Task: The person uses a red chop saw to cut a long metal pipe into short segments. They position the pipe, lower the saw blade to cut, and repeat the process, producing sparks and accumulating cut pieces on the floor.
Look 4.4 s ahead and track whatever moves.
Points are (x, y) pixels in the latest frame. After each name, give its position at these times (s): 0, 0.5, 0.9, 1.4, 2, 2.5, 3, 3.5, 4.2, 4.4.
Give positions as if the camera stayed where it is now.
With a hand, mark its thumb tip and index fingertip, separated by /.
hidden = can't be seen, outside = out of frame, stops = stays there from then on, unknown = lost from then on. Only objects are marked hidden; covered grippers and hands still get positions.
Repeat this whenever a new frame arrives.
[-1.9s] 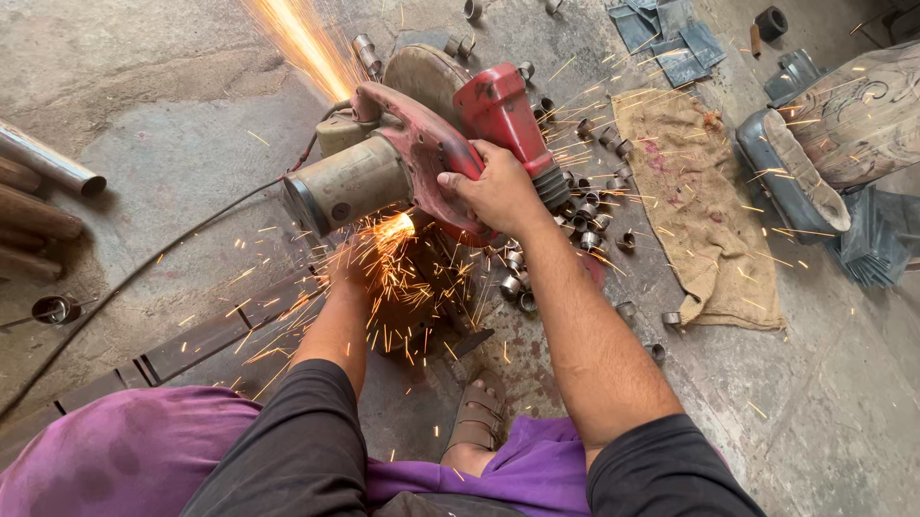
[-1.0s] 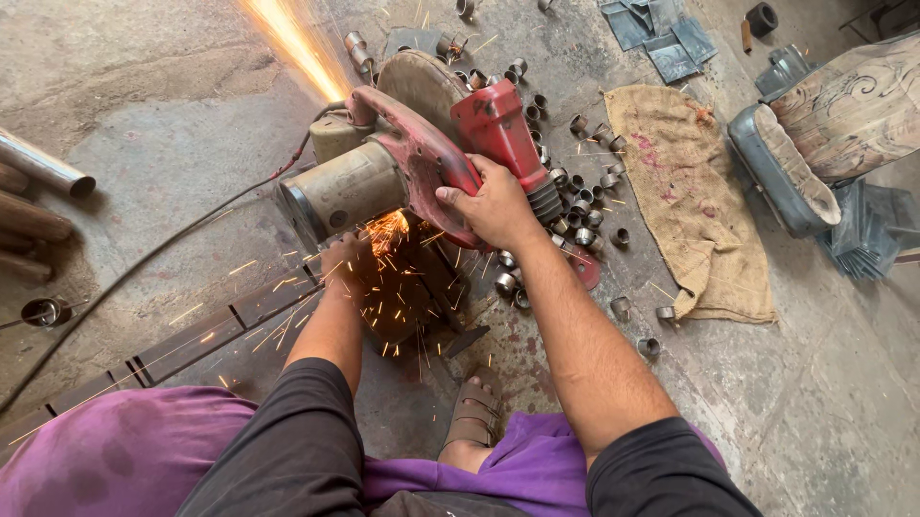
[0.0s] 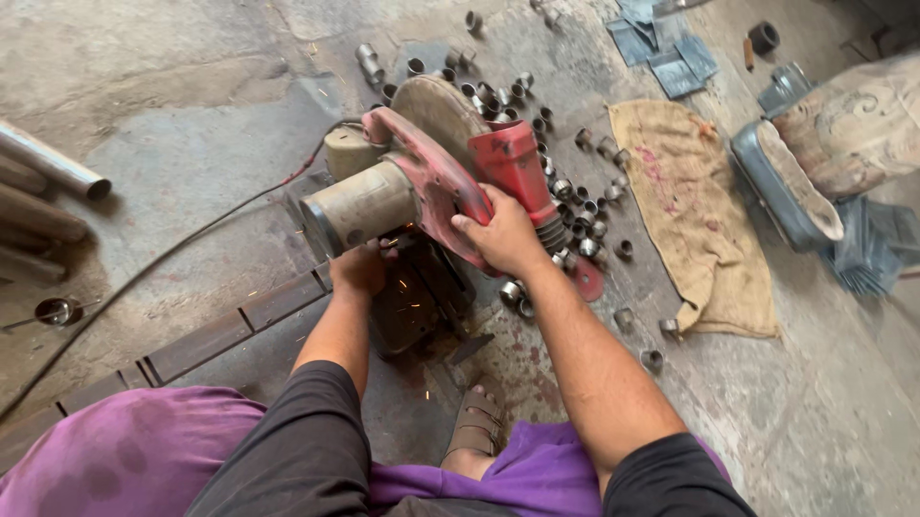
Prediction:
red chop saw: (436, 182) (423, 102) (413, 90) (413, 94) (412, 107) (414, 119) (412, 117) (414, 116) (416, 135) (416, 135)
red-handled pliers: (390, 247) (392, 233) (396, 221) (404, 237) (396, 231) stops
short metal pipe stub: hidden (418, 202) (421, 193) (435, 210) (429, 207) (426, 208) (423, 207) (423, 205) (421, 208) hidden
left hand: (394, 251)/(374, 249) (392, 245)/(367, 239) (392, 238)/(377, 224) (408, 245)/(387, 234) (396, 241)/(379, 230) (401, 233)/(380, 230) (393, 240)/(376, 229) stops
right hand: (452, 216)/(470, 181) (415, 68)/(430, 73) (401, 39)/(414, 46) (403, 46)/(409, 46) (404, 73)/(419, 70) (410, 90)/(419, 95) (409, 90)/(420, 93) (412, 92)/(420, 95) (418, 117)/(426, 115) (418, 118)/(427, 117)

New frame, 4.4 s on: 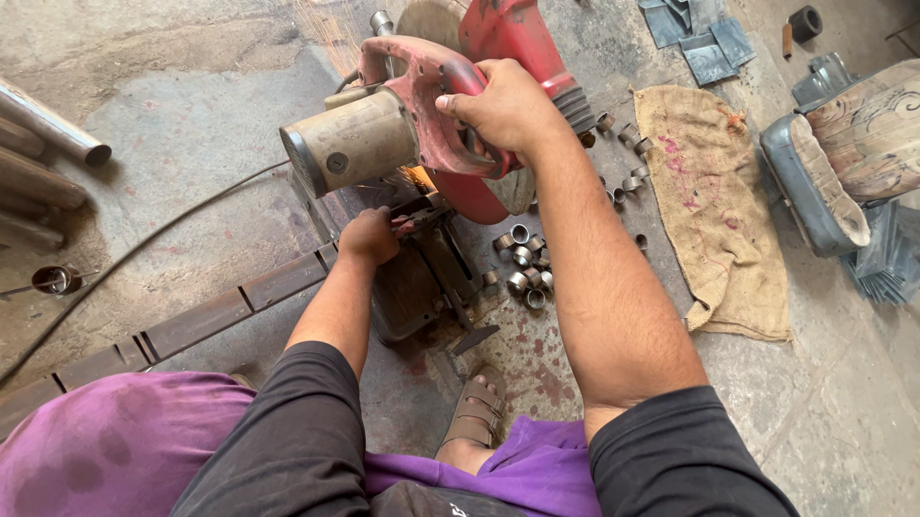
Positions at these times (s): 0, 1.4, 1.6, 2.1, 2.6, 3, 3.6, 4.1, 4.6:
red chop saw: (438, 125) (438, 117) (440, 116) (440, 119) (442, 125) (443, 129) (444, 136) (445, 145) (444, 150)
left hand: (403, 229)/(388, 222) (397, 235)/(389, 220) (409, 226)/(387, 218) (403, 228)/(386, 218) (385, 233)/(385, 220) (385, 231)/(384, 216) (390, 219)/(387, 218) (384, 237)/(384, 225) (386, 239)/(385, 225)
right hand: (441, 106)/(450, 106) (444, 110)/(453, 110) (443, 112)/(454, 113) (445, 117)/(455, 117) (445, 124)/(458, 124) (448, 131)/(460, 128) (451, 143)/(463, 136) (453, 155)/(468, 141) (452, 162)/(465, 141)

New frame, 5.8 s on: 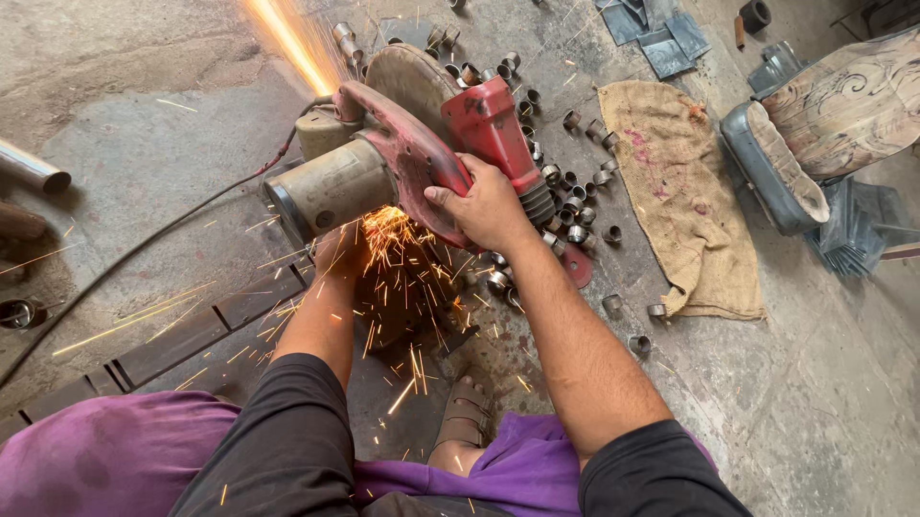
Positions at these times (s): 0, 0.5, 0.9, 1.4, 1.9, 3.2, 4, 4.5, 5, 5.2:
red chop saw: (414, 172) (416, 174) (408, 159) (392, 73) (386, 61) (377, 59) (380, 56) (373, 59) (384, 50) (377, 38)
red-handled pliers: hidden hidden hidden (372, 224) (356, 189) (352, 203) (429, 253) (426, 276) (362, 346) (356, 327)
short metal pipe stub: hidden hidden hidden (403, 194) (382, 158) (380, 178) hidden hidden hidden hidden
left hand: (371, 242)/(368, 226) (373, 241)/(369, 223) (386, 232)/(362, 228) (376, 229)/(353, 227) (358, 199)/(336, 197) (342, 214)/(334, 204) (431, 268)/(420, 253) (418, 287)/(414, 275) (348, 339)/(347, 332) (343, 330)/(343, 317)
right hand: (428, 194)/(444, 167) (429, 195)/(443, 164) (428, 187)/(449, 149) (375, 16)/(387, 22) (370, 3)/(379, 7) outside outside outside outside outside

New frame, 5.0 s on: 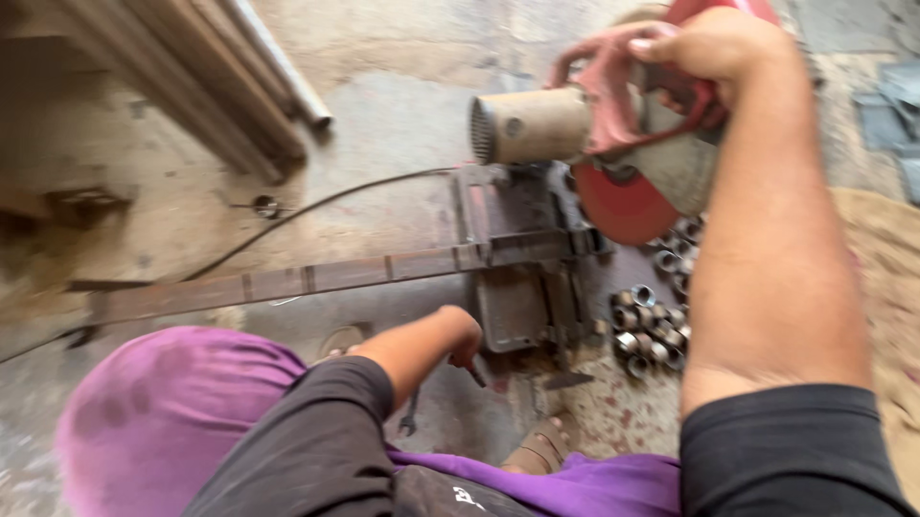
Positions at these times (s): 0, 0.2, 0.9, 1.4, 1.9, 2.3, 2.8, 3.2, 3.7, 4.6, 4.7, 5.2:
red chop saw: (621, 115) (619, 104) (644, 109) (640, 99) (633, 122) (623, 121) (634, 102) (635, 110) (637, 114) (630, 120) stops
red-handled pliers: (474, 372) (477, 352) (440, 339) stops
long steel pipe: hidden hidden outside outside outside outside (298, 204) (310, 241) (320, 260) (328, 268) stops
left hand: (464, 360)/(464, 353) (463, 350)/(467, 338) (156, 0)/outside outside (221, 50)/(165, 23) (236, 58)/(213, 23) (206, 216)/(231, 178) (322, 262)/(337, 233) (337, 279)/(345, 246) (347, 283)/(350, 251) (351, 289)/(356, 255) (362, 282)/(362, 248)
right hand: (640, 50)/(653, 61) (645, 39)/(659, 56) (692, 61)/(686, 72) (682, 58)/(681, 75) (656, 78)/(665, 94) (636, 74)/(645, 88) (649, 10)/(655, 44) (649, 22)/(656, 51) (653, 34)/(658, 57) (650, 43)/(657, 64) (649, 44)/(656, 67) (646, 50)/(652, 70)

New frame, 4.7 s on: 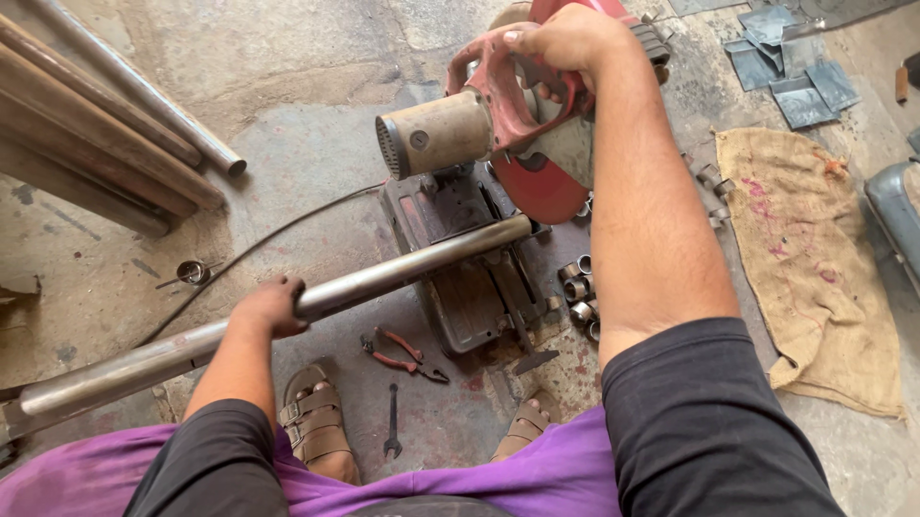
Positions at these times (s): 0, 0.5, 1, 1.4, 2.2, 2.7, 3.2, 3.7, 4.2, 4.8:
red chop saw: (513, 111) (510, 111) (510, 112) (511, 112) (514, 127) (511, 129) (514, 140) (513, 148) stops
left hand: (302, 326)/(301, 291) (311, 316)/(305, 283) (330, 312)/(324, 283) (330, 306)/(335, 287) (336, 294)/(338, 278) (349, 301)/(334, 279) (345, 300)/(334, 278) (342, 301)/(333, 278) (343, 303)/(333, 280) (334, 298)/(336, 277)
right hand: (507, 34)/(523, 53) (507, 40)/(521, 56) (506, 43)/(523, 61) (511, 42)/(528, 58) (522, 94)/(534, 96) (515, 99)/(526, 99) (522, 121)/(529, 121) (521, 132)/(529, 131) stops

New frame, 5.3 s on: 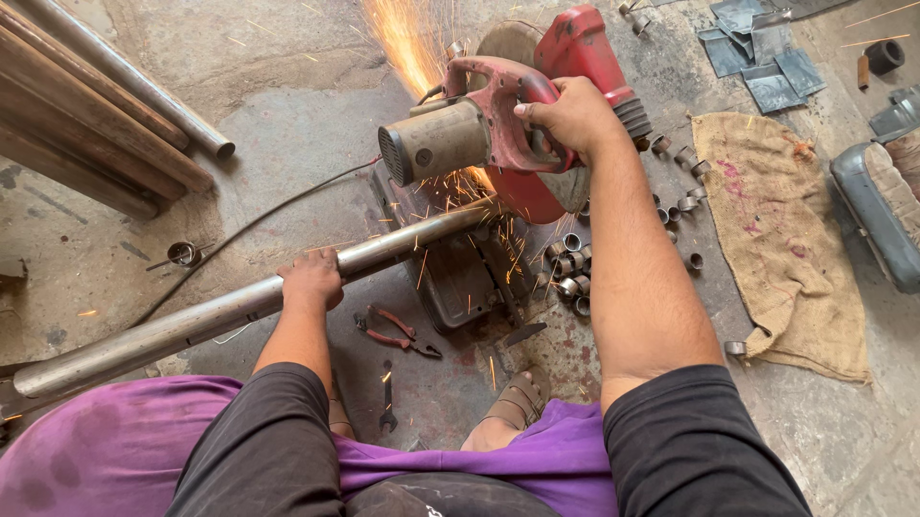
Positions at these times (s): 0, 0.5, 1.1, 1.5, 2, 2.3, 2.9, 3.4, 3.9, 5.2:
red chop saw: (512, 128) (513, 131) (512, 140) (512, 145) (511, 150) (512, 156) (511, 162) (512, 166) (511, 168) (517, 96)
long steel pipe: (266, 293) (267, 293) (269, 294) (268, 295) (269, 298) (269, 300) (271, 300) (271, 299) (270, 298) (285, 285)
left hand: (327, 279)/(328, 255) (329, 278)/(329, 255) (331, 276)/(330, 258) (331, 281)/(329, 259) (332, 284)/(330, 260) (331, 282)/(330, 259) (332, 281)/(331, 262) (332, 284)/(331, 260) (331, 284)/(331, 259) (347, 278)/(330, 258)
right hand: (519, 113)/(528, 113) (521, 120)/(531, 119) (522, 132)/(532, 129) (523, 141)/(533, 139) (524, 153)/(535, 149) (527, 160)/(537, 155) (526, 173)/(535, 164) (527, 180)/(535, 167) (527, 184)/(535, 168) (518, 54)/(529, 58)

